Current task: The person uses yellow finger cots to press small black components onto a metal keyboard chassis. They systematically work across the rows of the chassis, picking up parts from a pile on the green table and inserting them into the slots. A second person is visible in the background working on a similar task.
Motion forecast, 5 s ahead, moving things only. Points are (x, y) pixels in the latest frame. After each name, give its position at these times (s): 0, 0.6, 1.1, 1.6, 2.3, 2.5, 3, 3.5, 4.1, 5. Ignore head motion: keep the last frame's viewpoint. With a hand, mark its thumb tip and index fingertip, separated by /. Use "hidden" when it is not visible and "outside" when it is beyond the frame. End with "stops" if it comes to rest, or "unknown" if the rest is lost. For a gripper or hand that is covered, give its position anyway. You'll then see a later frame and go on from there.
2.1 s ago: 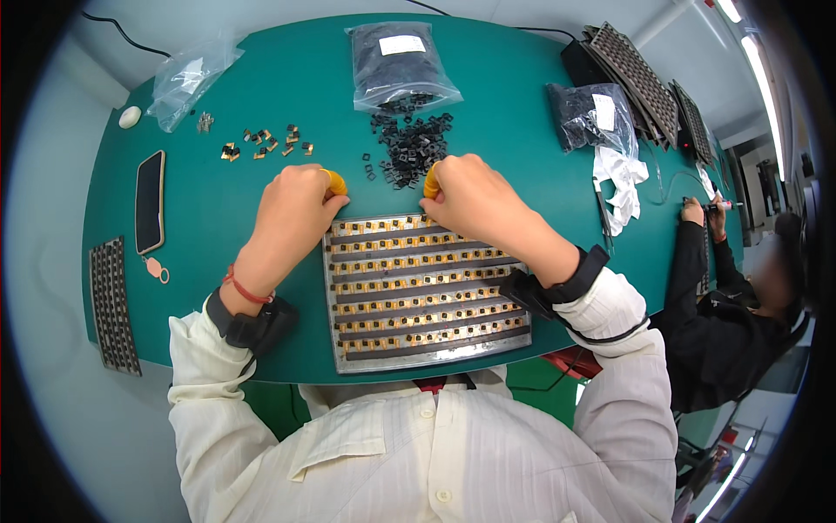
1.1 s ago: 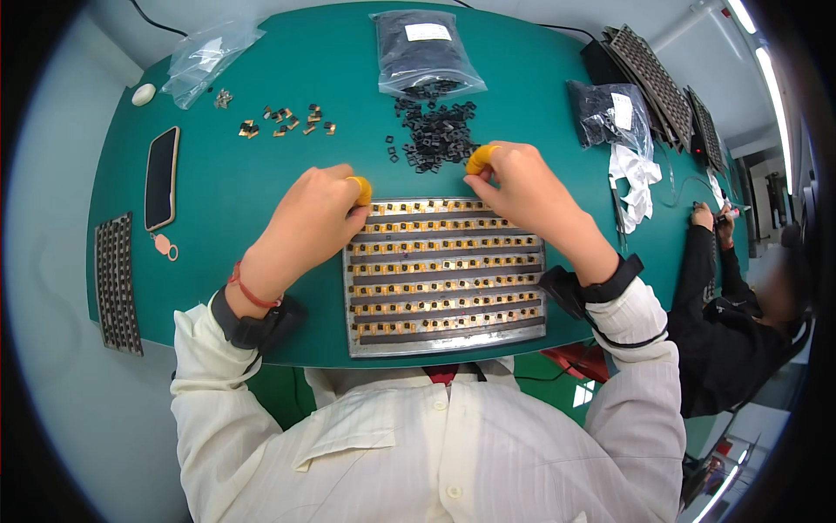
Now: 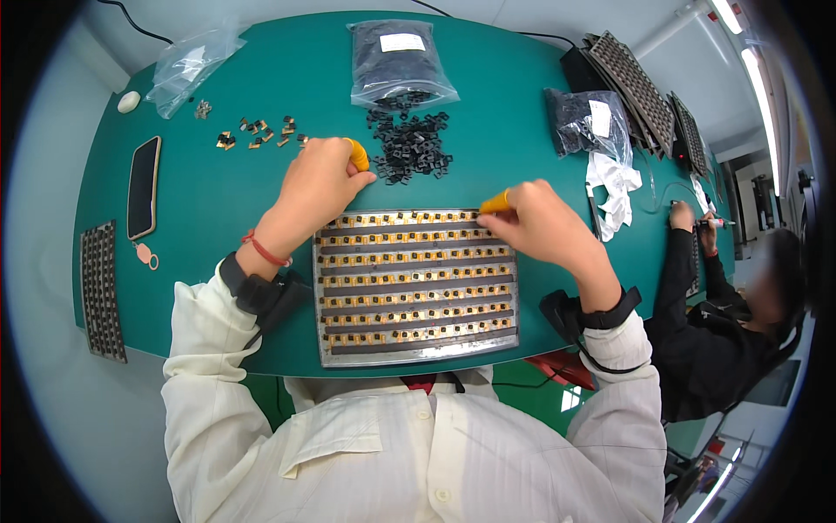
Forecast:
small black plastic frame: hidden (357, 186) (339, 193) hidden hidden hidden hidden hidden hidden hidden
small black plastic frame: hidden (434, 193) (435, 193) (480, 212) hidden hidden hidden hidden hidden hidden
small black plastic frame: hidden hidden hidden hidden hidden hidden (436, 185) (434, 186) (478, 212) hidden
left hand: (368, 179)/(354, 169) (344, 187)/(339, 178) (346, 192)/(343, 182) (354, 230)/(332, 227) (386, 192)/(369, 181) (389, 184)/(372, 177) (350, 187)/(341, 177) (363, 188)/(359, 175) (358, 219)/(351, 210) (389, 192)/(383, 176)
right hand: (485, 220)/(494, 215) (442, 196)/(444, 187) (440, 196)/(446, 185) (489, 217)/(491, 206) (468, 229)/(493, 237) (476, 202)/(481, 193) (445, 188)/(443, 177) (440, 188)/(444, 180) (488, 214)/(488, 204) (462, 227)/(484, 239)

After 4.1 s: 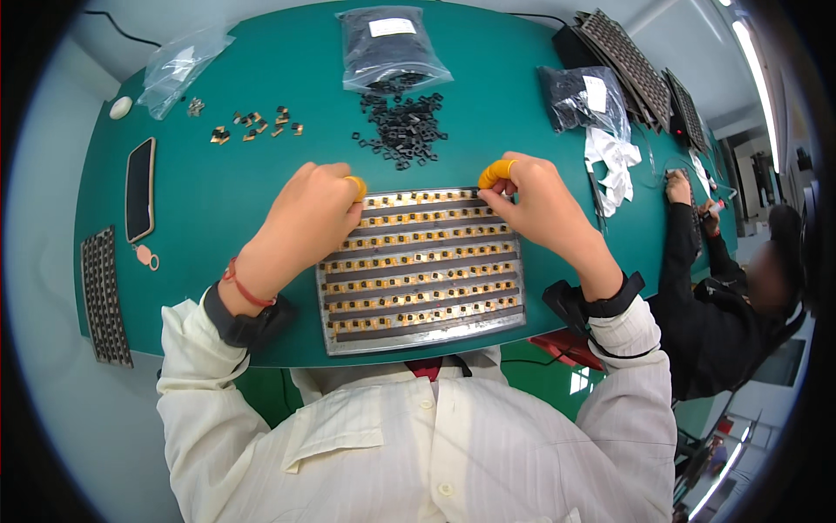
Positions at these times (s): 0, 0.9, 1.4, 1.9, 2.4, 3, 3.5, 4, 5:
left hand: (356, 204)/(350, 195) (387, 174)/(380, 159) (379, 172)/(374, 164) (353, 179)/(350, 169) (371, 203)/(365, 196) (381, 219)/(354, 216) (398, 174)/(394, 160) (368, 182)/(360, 167) (389, 200)/(372, 200)
right hand: (488, 192)/(487, 183) (463, 206)/(485, 218) (466, 192)/(473, 190) (444, 165)/(440, 154) (448, 169)/(450, 162) (449, 207)/(464, 206) (440, 188)/(458, 183) (427, 175)/(433, 169) (438, 168)/(436, 157)

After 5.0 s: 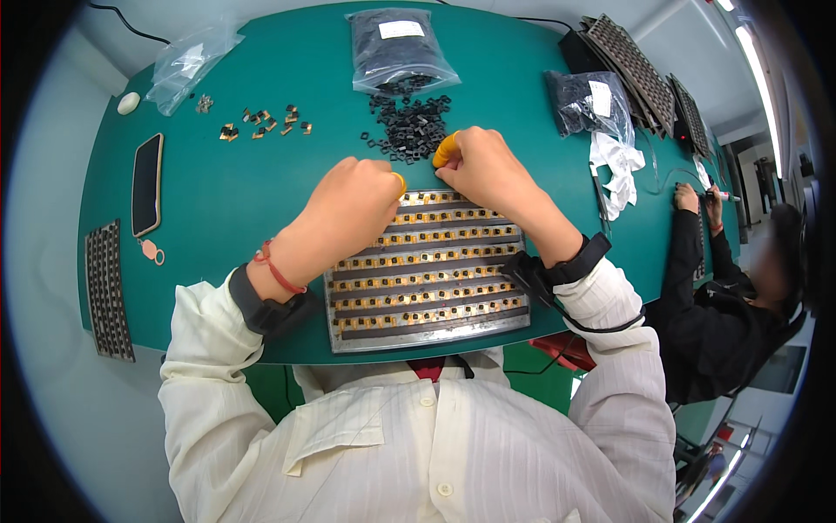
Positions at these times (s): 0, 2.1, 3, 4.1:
left hand: (396, 200)/(379, 200) (365, 178)/(354, 171) (392, 189)/(384, 181) (379, 166)/(372, 152)
right hand: (445, 169)/(443, 158) (406, 167)/(416, 157) (424, 164)/(429, 161) (422, 211)/(454, 214)

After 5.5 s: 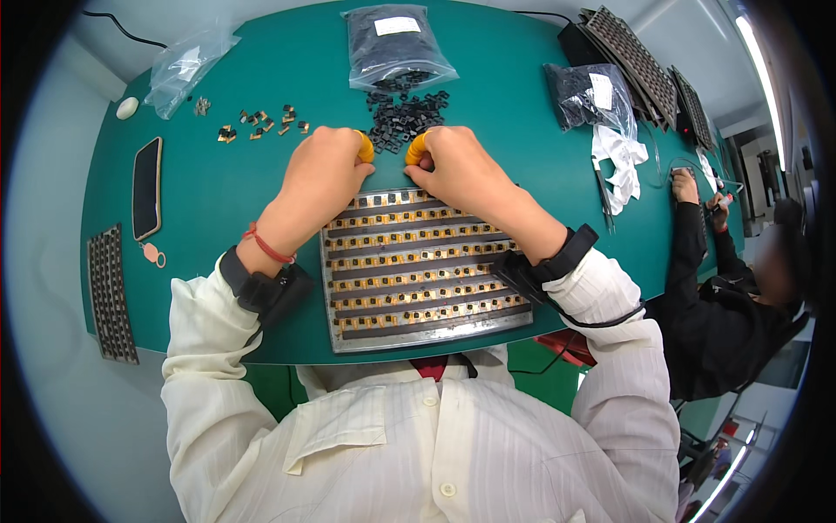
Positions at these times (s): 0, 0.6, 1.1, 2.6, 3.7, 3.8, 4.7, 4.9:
left hand: (367, 166)/(360, 158) (421, 194)/(416, 186) (428, 219)/(388, 219) (365, 160)/(355, 153) (325, 227)/(318, 221) (327, 230)/(314, 225) (354, 150)/(344, 137) (368, 146)/(358, 135)
right hand: (414, 169)/(420, 164) (526, 209)/(528, 198) (508, 210)/(513, 202) (408, 166)/(410, 164) (491, 226)/(517, 232) (495, 225)/(521, 231) (440, 163)/(443, 153) (453, 159)/(451, 148)

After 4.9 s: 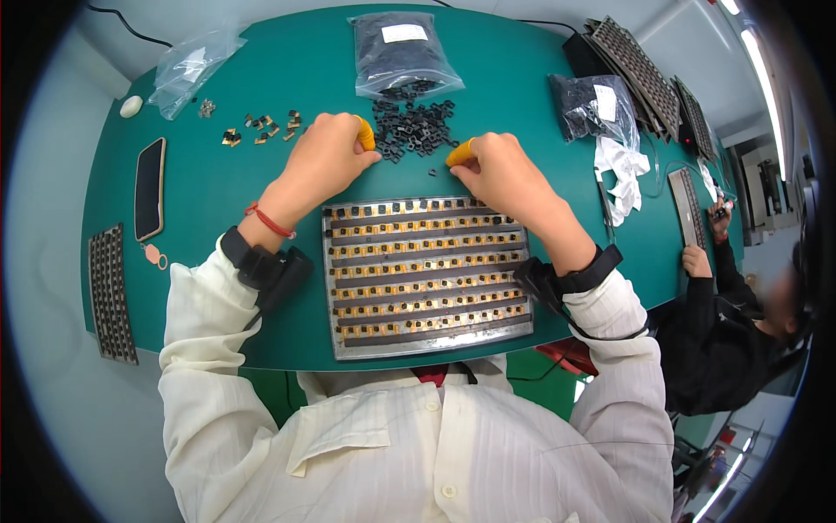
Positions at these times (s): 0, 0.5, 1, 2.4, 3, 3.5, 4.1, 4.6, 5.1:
small black plastic frame: hidden hidden hidden hidden (414, 173) (412, 176) (419, 177) (417, 178) (488, 221)
left hand: (373, 154)/(363, 142) (345, 166)/(339, 153) (357, 174)/(352, 165) (355, 252)/(315, 259) (379, 157)/(366, 148) (359, 173)/(360, 165) (373, 154)/(362, 146) (356, 223)/(353, 213) (371, 257)/(334, 266)
right hand: (458, 170)/(456, 159) (438, 175)/(442, 169) (457, 174)/(456, 167) (439, 179)/(452, 164) (425, 167)/(431, 164) (421, 176)/(429, 167) (432, 177)/(430, 169) (424, 182)/(429, 174) (497, 227)/(499, 216)

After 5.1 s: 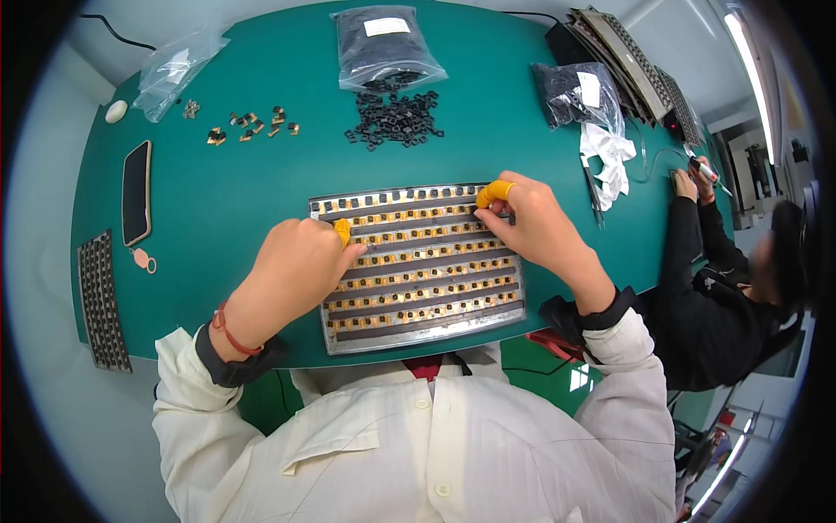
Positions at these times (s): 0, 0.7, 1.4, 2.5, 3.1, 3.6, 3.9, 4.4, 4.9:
small black plastic frame: hidden hidden hidden hidden hidden hidden (348, 162) (352, 158) (366, 213)
left hand: (359, 250)/(322, 260) (337, 156)/(331, 140) (331, 168)/(329, 153) (358, 224)/(350, 217) (363, 236)/(333, 235) (350, 161)/(340, 153) (330, 156)/(323, 149) (346, 162)/(335, 155) (361, 216)/(356, 207)
right hand: (485, 214)/(486, 203) (456, 225)/(487, 230) (378, 154)/(383, 148) (434, 176)/(438, 163) (452, 227)/(480, 230) (428, 183)/(430, 172) (375, 138)/(379, 137) (390, 158)/(391, 150) (381, 161)/(379, 155)

